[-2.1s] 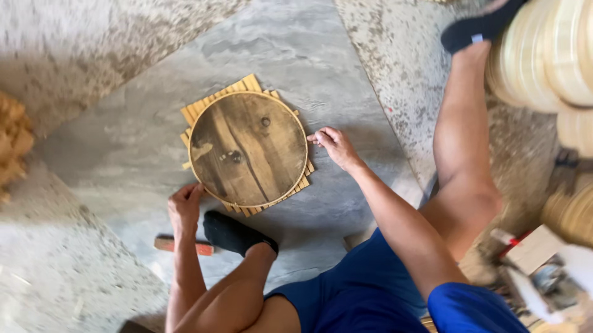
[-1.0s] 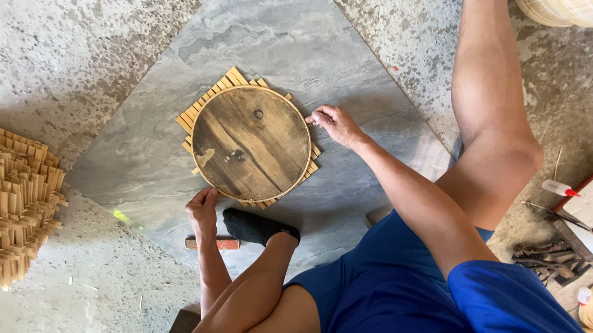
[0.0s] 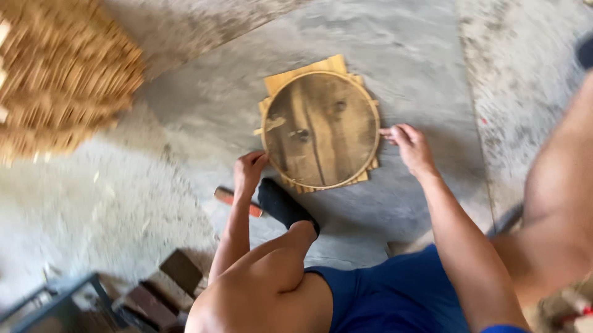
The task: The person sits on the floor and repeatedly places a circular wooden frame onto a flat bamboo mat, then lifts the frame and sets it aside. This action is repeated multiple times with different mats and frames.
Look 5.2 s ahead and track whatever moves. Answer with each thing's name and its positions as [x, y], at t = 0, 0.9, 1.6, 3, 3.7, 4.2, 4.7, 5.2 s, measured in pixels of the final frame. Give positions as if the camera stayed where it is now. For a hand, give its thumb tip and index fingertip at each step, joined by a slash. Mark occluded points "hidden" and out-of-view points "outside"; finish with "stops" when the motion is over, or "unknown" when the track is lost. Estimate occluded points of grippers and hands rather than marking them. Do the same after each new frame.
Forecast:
small blue marking pen: [393, 134] [400, 133] [389, 123] hidden [267, 101] [327, 68] [377, 102] [389, 128]
left hand: [267, 158]/[265, 156] [262, 156]/[262, 154] [267, 157]/[265, 154] [317, 145]/[312, 116] [318, 144]/[310, 112] [330, 157]/[318, 112] [328, 151]/[316, 112] [332, 151]/[318, 106]
right hand: [394, 129]/[388, 132] [401, 122]/[398, 126] [384, 125]/[386, 128] [252, 128]/[252, 127] [269, 100]/[268, 99] [330, 68]/[330, 64] [379, 104]/[380, 100] [392, 129]/[393, 124]

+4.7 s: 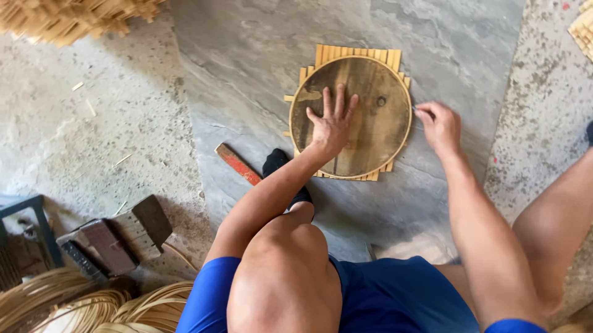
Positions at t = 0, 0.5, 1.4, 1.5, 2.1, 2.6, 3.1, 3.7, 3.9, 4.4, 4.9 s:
round wooden frame with bamboo rim: [350, 117] [349, 111] [353, 120] [353, 118] [353, 116] [347, 112] [341, 109] [336, 108] [337, 108] [368, 123] [222, 97]
small blue marking pen: [415, 108] [411, 136] [296, 153] [291, 141] [296, 154] [315, 165] [332, 175] [383, 161] [421, 130] [423, 137] [285, 120]
left hand: [347, 138]/[355, 95] [351, 140]/[359, 90] [349, 135]/[355, 95] [349, 133]/[355, 95] [351, 130]/[355, 90] [347, 145]/[354, 90] [344, 144]/[352, 90] [344, 145]/[352, 90] [348, 147]/[355, 93] [309, 114]/[304, 113] [241, 59]/[237, 55]
right hand: [417, 110]/[419, 107] [414, 138]/[415, 134] [300, 163]/[298, 155] [293, 156]/[289, 146] [298, 160]/[298, 155] [295, 168]/[297, 167] [335, 187]/[331, 178] [388, 171]/[380, 166] [422, 141]/[420, 138] [429, 136]/[426, 132] [291, 120]/[287, 117]

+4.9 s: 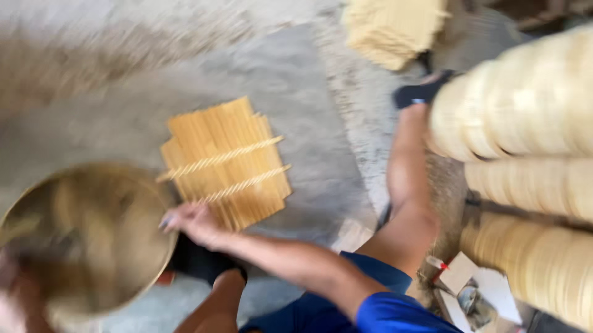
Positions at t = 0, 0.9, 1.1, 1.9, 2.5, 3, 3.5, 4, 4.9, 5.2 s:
round wooden frame with bamboo rim: [88, 239] [75, 273] stops
bamboo slat mat: [225, 165] [211, 170] [224, 174] outside outside stops
bamboo slat mat: [397, 17] [397, 17] [397, 17] [397, 17] [397, 17] [397, 17] outside [271, 150] [229, 174] [224, 205]
small blue marking pen: [165, 223] [265, 173] [268, 178] [278, 196] [281, 186] [275, 179] [273, 178] [285, 182] [287, 179] [282, 185]
left hand: [76, 199]/[73, 197] [168, 204]/[161, 202] [187, 210]/[188, 199] outside outside [318, 29]/[310, 36] [324, 2]/[321, 7] [168, 177]/[169, 183] [150, 194]/[161, 188] [149, 223]/[156, 219]
right hand: [170, 219]/[166, 219] [267, 165]/[262, 164] [277, 163]/[272, 167] [274, 183]/[272, 190] [286, 173]/[279, 179] [278, 169]/[273, 175] [275, 168]/[271, 174] [289, 171]/[283, 179] [296, 171]/[283, 175] [286, 174]/[280, 180]

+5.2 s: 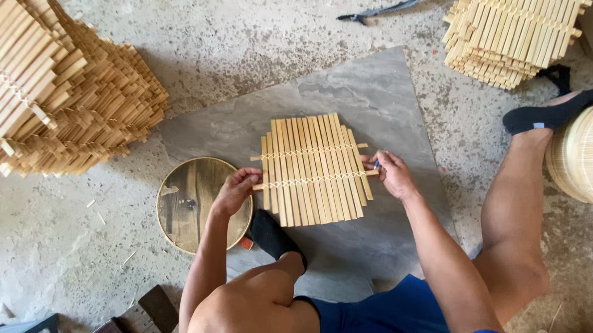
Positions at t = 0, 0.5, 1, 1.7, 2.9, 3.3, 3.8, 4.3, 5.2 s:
round wooden frame with bamboo rim: [202, 205] [202, 205] [202, 205] [213, 206] [298, 159] [299, 159] [302, 161] [302, 157] [314, 163]
bamboo slat mat: [313, 169] [310, 160] [307, 152] stops
small blue marking pen: [376, 165] [363, 163] [402, 163] hidden [358, 165] [361, 165] [367, 168] [369, 162] [381, 165]
left hand: [256, 172]/[261, 171] [265, 177]/[265, 171] [204, 262]/[201, 258] [193, 256]/[199, 252] [249, 198]/[246, 195] [255, 185]/[252, 183] [256, 185]/[253, 183] [255, 182]/[253, 182] [262, 187]/[261, 185]
right hand: [382, 154]/[374, 159] [362, 151]/[361, 155] [402, 148]/[400, 154] [374, 172]/[372, 169] [355, 167]/[355, 162] [357, 167]/[355, 164] [363, 167]/[360, 167] [364, 162]/[361, 163] [377, 167]/[374, 166]

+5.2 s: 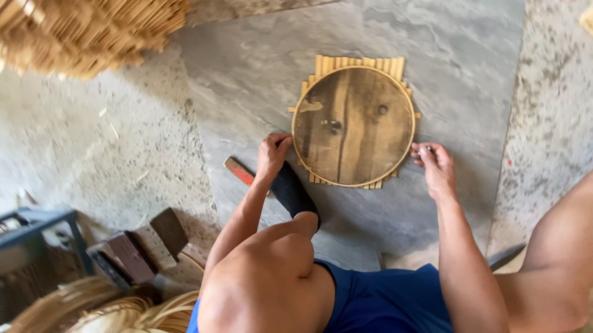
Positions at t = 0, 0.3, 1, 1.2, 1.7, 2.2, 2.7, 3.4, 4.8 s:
round wooden frame with bamboo rim: [353, 126] [355, 126] [355, 120] [354, 120] [352, 120] [354, 114] [356, 109] [358, 111] [355, 114]
small blue marking pen: [429, 149] [435, 149] [438, 144] [437, 145] [430, 146] [430, 140] [431, 134] [434, 135] [443, 136]
left hand: [289, 139]/[288, 135] [293, 131]/[292, 131] [292, 129]/[293, 127] [291, 127]/[292, 126] [289, 124]/[289, 123] [286, 123]/[287, 122] [282, 117]/[283, 116] [288, 124]/[288, 122] [347, 134]/[352, 117]
right hand: [423, 149]/[420, 147] [431, 146]/[428, 144] [434, 142]/[433, 141] [433, 143]/[431, 141] [430, 143]/[428, 140] [427, 140]/[423, 138] [427, 134]/[424, 133] [430, 135]/[425, 134] [441, 136]/[437, 134]

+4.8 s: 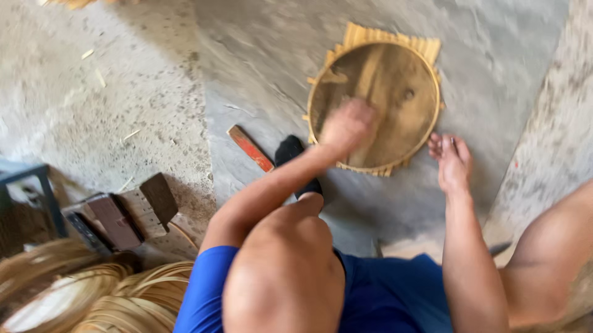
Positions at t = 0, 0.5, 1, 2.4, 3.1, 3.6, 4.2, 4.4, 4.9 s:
round wooden frame with bamboo rim: [373, 105] [371, 104] [371, 108] [367, 107] [362, 108] [361, 109] [359, 106] [362, 111] [365, 111]
small blue marking pen: [448, 140] [456, 135] [328, 62] [386, 36] [434, 108] [420, 143] [412, 160] [401, 164] [299, 129]
left hand: [361, 125]/[370, 108] [372, 124]/[382, 92] [379, 124]/[385, 91] [371, 144]/[379, 95] [367, 145]/[377, 98] [363, 148]/[375, 101] [365, 146]/[373, 97] [366, 147]/[372, 97] [360, 140]/[375, 98]
right hand: [446, 140]/[443, 138] [454, 135]/[453, 132] [332, 62]/[332, 59] [390, 34]/[390, 30] [437, 108]/[441, 106] [420, 149]/[423, 146] [414, 168]/[416, 162] [398, 172]/[400, 164] [297, 140]/[295, 131]

